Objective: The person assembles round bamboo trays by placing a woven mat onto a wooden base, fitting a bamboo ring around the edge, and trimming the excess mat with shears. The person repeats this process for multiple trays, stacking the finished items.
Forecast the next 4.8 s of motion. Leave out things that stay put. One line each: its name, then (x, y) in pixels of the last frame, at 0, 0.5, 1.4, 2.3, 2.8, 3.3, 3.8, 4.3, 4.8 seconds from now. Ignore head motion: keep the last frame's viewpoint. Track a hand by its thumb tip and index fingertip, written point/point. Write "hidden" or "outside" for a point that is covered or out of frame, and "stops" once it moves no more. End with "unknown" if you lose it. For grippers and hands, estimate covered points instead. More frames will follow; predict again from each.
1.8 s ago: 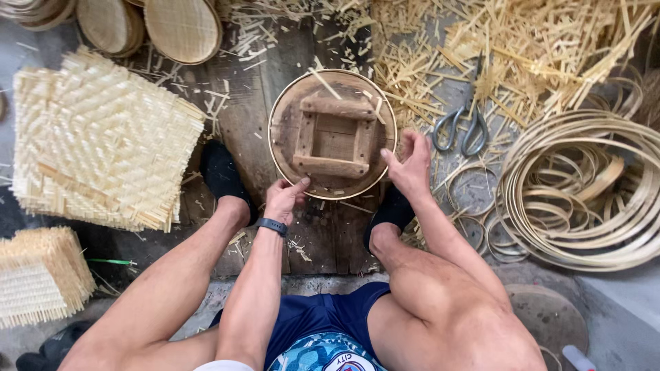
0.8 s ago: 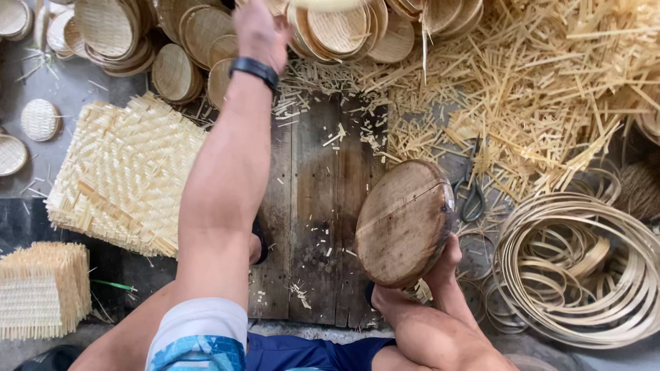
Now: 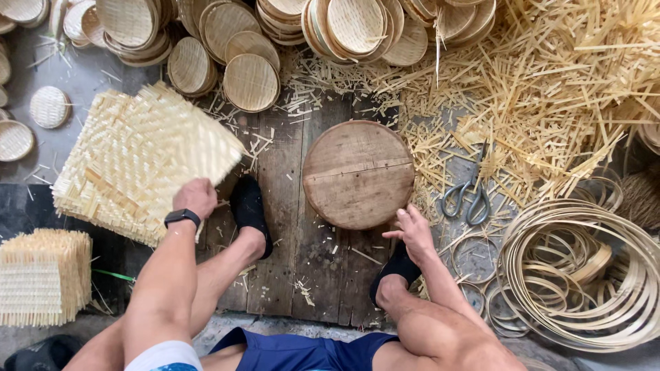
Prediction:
woven bamboo mat: (153, 160) (330, 141) (358, 174) (350, 171) (347, 171) (370, 173) stops
bamboo ring: hidden hidden hidden hidden (605, 280) (522, 269) (411, 187) (384, 183) (408, 267)
left hand: (210, 188)/(207, 188) (323, 206)/(335, 200) (306, 184)/(298, 186) (301, 183)/(293, 175) (300, 180)/(269, 162) (363, 179)/(352, 166) (312, 156)/(338, 160) (283, 148)/(303, 161) (345, 186)/(361, 178)
right hand: (403, 209)/(396, 203) (438, 202)/(421, 195) (353, 214)/(359, 186) (455, 210)/(473, 195) (650, 324)/outside (619, 321)/(630, 315) (489, 261)/(504, 248) (487, 183)/(476, 163) (454, 210)/(498, 188)

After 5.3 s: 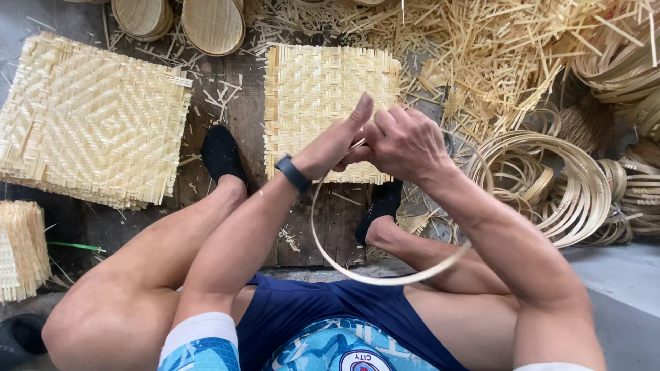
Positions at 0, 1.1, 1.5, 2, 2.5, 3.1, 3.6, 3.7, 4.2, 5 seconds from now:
bamboo ring: (400, 204) (362, 110) (338, 84) (328, 107) (327, 107) (327, 111) (323, 112) (324, 114) (330, 117) (323, 109)
left hand: (357, 97)/(363, 150) (272, 58)/(278, 85) (246, 83)/(256, 72) (272, 117)/(266, 114) (270, 121)/(266, 114) (270, 122)/(264, 116) (265, 114)/(260, 116) (265, 115)/(259, 116) (284, 90)/(276, 84) (317, 59)/(316, 62)
right hand: (347, 153)/(386, 140) (466, 75)/(443, 88) (410, 99)/(413, 93) (382, 119)/(384, 97) (380, 112)/(382, 107) (380, 114)/(383, 111) (377, 115)/(383, 112) (377, 115)/(382, 113) (313, 158)/(319, 123) (328, 59)/(330, 53)

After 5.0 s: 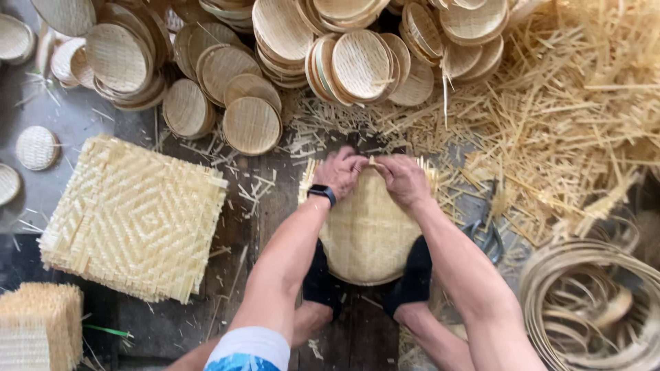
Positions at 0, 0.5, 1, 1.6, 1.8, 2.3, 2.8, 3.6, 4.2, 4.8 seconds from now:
round wooden base: hidden hidden hidden hidden hidden hidden hidden (372, 231) (371, 241) (371, 245)
woven bamboo mat: (368, 221) (368, 228) (368, 225) (366, 225) (369, 222) (372, 217) (363, 256) (374, 231) (375, 243) (374, 246)
bamboo ring: (368, 224) (369, 228) (370, 226) (372, 225) (375, 221) (372, 222) (363, 258) (373, 234) (373, 245) (374, 247)
left hand: (366, 163)/(364, 161) (366, 158)/(358, 167) (366, 159)/(360, 165) (319, 180)/(319, 197) (320, 173)/(319, 190) (314, 173)/(311, 176) (298, 219)/(292, 218) (298, 207)/(323, 214) (361, 255)/(333, 229) (386, 245)/(352, 220)
right hand: (377, 168)/(379, 160) (412, 173)/(413, 179) (414, 172)/(414, 187) (331, 174)/(348, 174) (332, 168)/(356, 176) (422, 210)/(431, 196) (439, 283)/(448, 268) (456, 224)/(435, 221) (380, 237)/(377, 209) (470, 241)/(485, 236)

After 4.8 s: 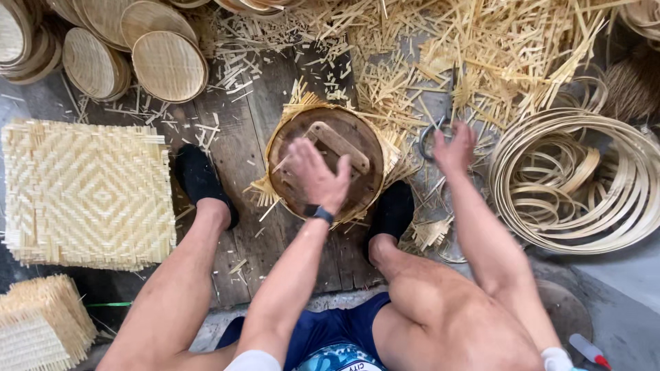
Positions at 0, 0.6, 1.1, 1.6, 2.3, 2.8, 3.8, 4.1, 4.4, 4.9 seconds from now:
bamboo ring: (326, 163) (322, 149) (321, 154) (322, 149) (320, 151) (323, 153) (321, 157) (320, 156) (317, 157) (315, 158)
metal shears: (450, 124) (440, 153) (405, 141) (398, 144) (388, 123) (378, 122) (374, 125) (390, 128) (385, 127) (380, 127)
left hand: (342, 158)/(300, 140) (369, 160)/(328, 123) (367, 166)/(328, 125) (364, 173)/(336, 125) (350, 189)/(347, 137) (334, 198)/(355, 153) (358, 187)/(335, 148) (348, 198)/(338, 155) (338, 203)/(337, 161) (335, 200)/(331, 159)
right hand: (436, 134)/(450, 126) (422, 166)/(425, 166) (387, 154)/(390, 166) (404, 157)/(418, 148) (395, 137)/(412, 126) (392, 135)/(410, 125) (394, 136)/(403, 126) (404, 137)/(412, 128) (406, 132)/(409, 131) (402, 129)/(406, 128)

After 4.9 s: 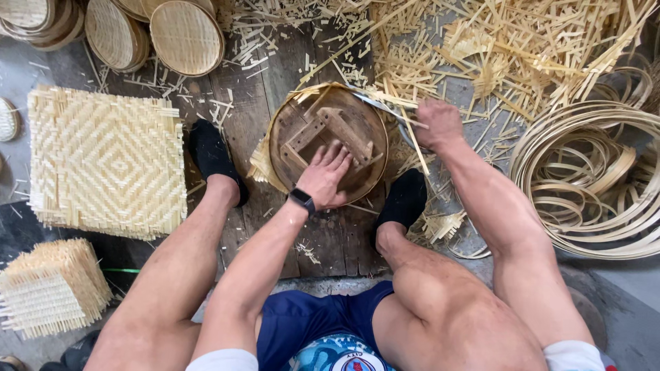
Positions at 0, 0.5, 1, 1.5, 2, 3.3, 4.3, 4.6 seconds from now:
metal shears: (399, 113) (390, 116) (382, 108) (381, 105) (381, 106) (398, 112) (407, 109) (480, 103)
left hand: (346, 189)/(344, 146) (372, 157)/(328, 124) (368, 169)/(333, 125) (358, 181)/(343, 130) (345, 193)/(351, 143) (359, 185)/(344, 137) (329, 203)/(349, 159) (341, 144)/(338, 143)
right hand: (423, 118)/(427, 118) (412, 138)/(419, 116) (402, 127)/(417, 114) (405, 117)/(415, 109) (406, 119)/(416, 111) (418, 115)/(430, 118) (423, 114)/(429, 116) (455, 131)/(489, 119)

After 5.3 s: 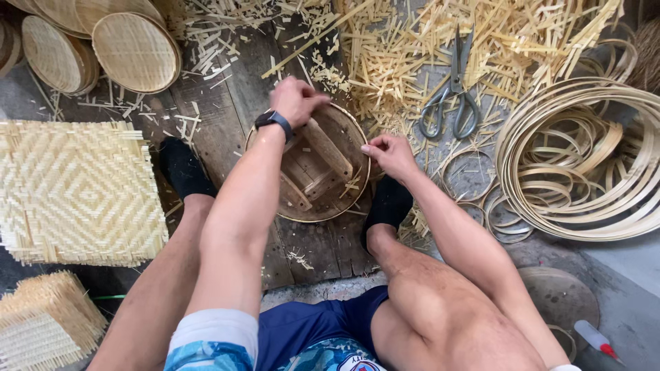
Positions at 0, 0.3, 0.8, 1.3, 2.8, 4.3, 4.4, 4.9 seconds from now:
round wooden base: (309, 161) (310, 155) (316, 140) (313, 139) (360, 147) hidden hidden hidden
woven bamboo mat: (309, 161) (310, 155) (316, 140) (313, 139) hidden hidden hidden hidden
bamboo ring: (309, 161) (310, 155) (316, 140) (313, 139) hidden hidden hidden hidden
woven bamboo mat: (78, 192) (78, 192) (78, 192) (78, 192) (78, 192) (312, 130) (314, 128) (313, 124)
left hand: (317, 89)/(310, 95) (262, 125)/(257, 126) (277, 177)/(273, 172) (291, 188)/(289, 189) (175, 139)/(124, 120) (252, 153)/(238, 145) (253, 149)/(245, 146) (253, 151)/(243, 154)
right hand: (365, 150)/(369, 150) (368, 163)/(371, 159) (380, 151)/(385, 141) (375, 154)/(378, 150) (413, 134)/(383, 119) (371, 136)/(379, 130) (370, 135)/(379, 127) (320, 174)/(312, 141)

